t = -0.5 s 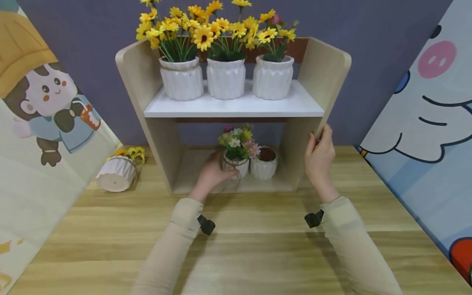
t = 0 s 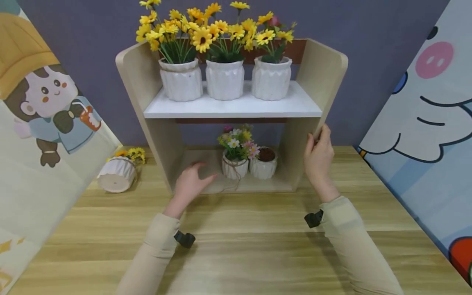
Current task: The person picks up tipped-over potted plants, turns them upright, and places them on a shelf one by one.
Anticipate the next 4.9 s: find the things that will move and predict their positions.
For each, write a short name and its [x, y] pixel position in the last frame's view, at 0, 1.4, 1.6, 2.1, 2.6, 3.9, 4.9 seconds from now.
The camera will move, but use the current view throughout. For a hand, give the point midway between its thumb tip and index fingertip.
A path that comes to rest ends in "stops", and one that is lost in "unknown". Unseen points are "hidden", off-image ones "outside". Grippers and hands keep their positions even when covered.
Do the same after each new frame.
left hand: [213, 169] [137, 168] [130, 164] [128, 164] [127, 163] [112, 175] [120, 182]

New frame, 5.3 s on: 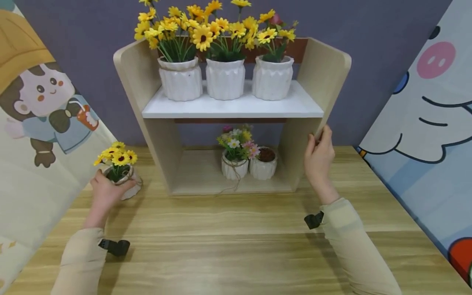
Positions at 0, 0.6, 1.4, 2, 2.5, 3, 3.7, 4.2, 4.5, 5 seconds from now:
white pot with yellow sunflowers: [122, 176] [123, 176] [128, 183] [137, 191] [150, 202] [166, 204] [195, 188] [200, 177] [202, 173] [202, 165]
left hand: [115, 176] [116, 171] [122, 178] [132, 185] [145, 195] [163, 196] [194, 181] [200, 171] [204, 167] [203, 158]

